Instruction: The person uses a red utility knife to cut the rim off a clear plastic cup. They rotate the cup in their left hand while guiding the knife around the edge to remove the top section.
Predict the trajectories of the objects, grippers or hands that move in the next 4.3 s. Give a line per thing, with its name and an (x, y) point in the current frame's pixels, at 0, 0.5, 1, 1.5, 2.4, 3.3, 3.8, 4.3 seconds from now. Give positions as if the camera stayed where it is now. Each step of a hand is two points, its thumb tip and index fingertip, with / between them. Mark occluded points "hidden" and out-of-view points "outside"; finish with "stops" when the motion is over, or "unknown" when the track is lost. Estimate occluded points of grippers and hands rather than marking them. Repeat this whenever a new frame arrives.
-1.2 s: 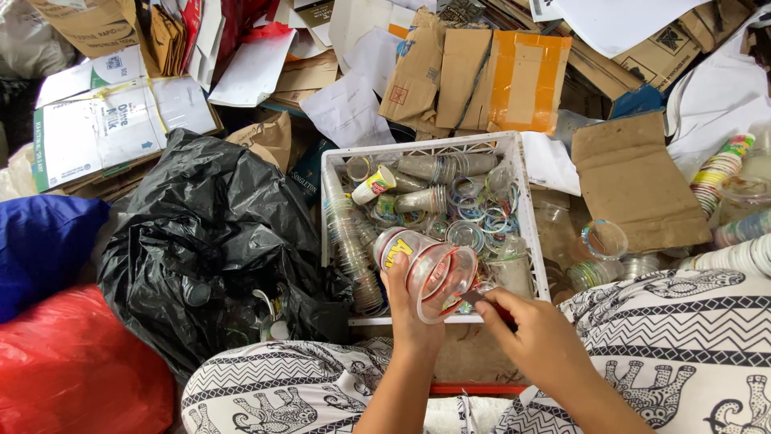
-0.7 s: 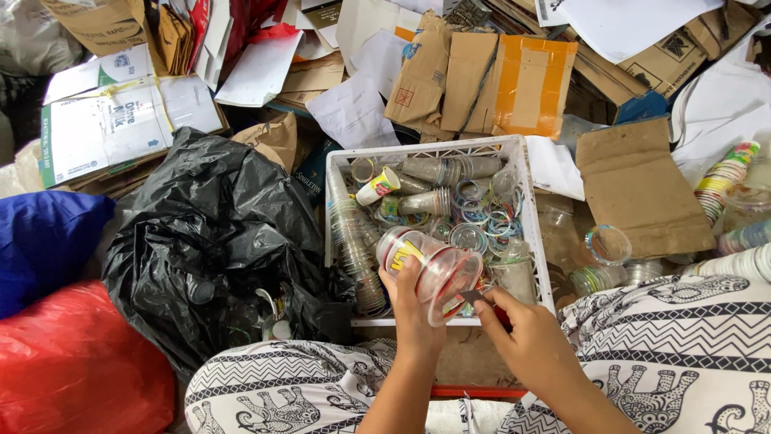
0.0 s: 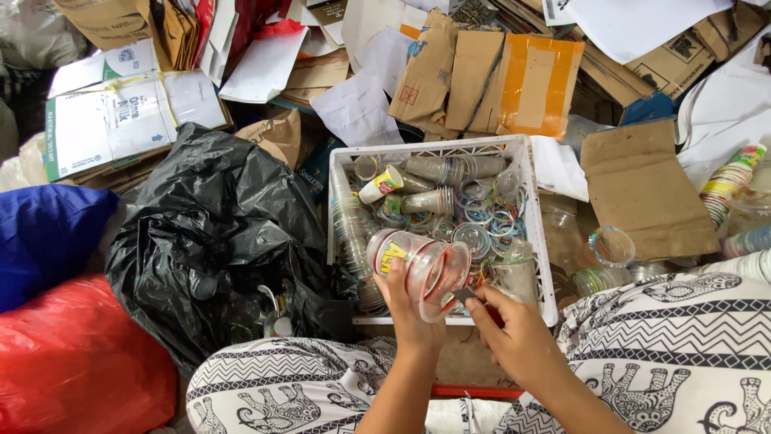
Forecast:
clear plastic cup with yellow and red label: (417, 268) (419, 265) (417, 268) (411, 267) (409, 268) (415, 272) (385, 270) (482, 287)
red utility knife: (485, 309) (487, 302) (486, 306) (492, 327) (490, 349) (494, 331) (488, 331) (564, 329)
left hand: (396, 269)/(395, 250) (401, 268)/(388, 251) (403, 274)/(385, 253) (391, 274)/(380, 254) (398, 280)/(376, 270) (418, 286)/(399, 265) (390, 269)/(350, 269) (496, 317)/(465, 268)
right hand: (473, 306)/(467, 309) (471, 301)/(468, 305) (469, 307)/(465, 310) (465, 310)/(457, 315) (462, 312)/(451, 314) (456, 325)/(454, 293) (456, 325)/(458, 324) (521, 305)/(554, 254)

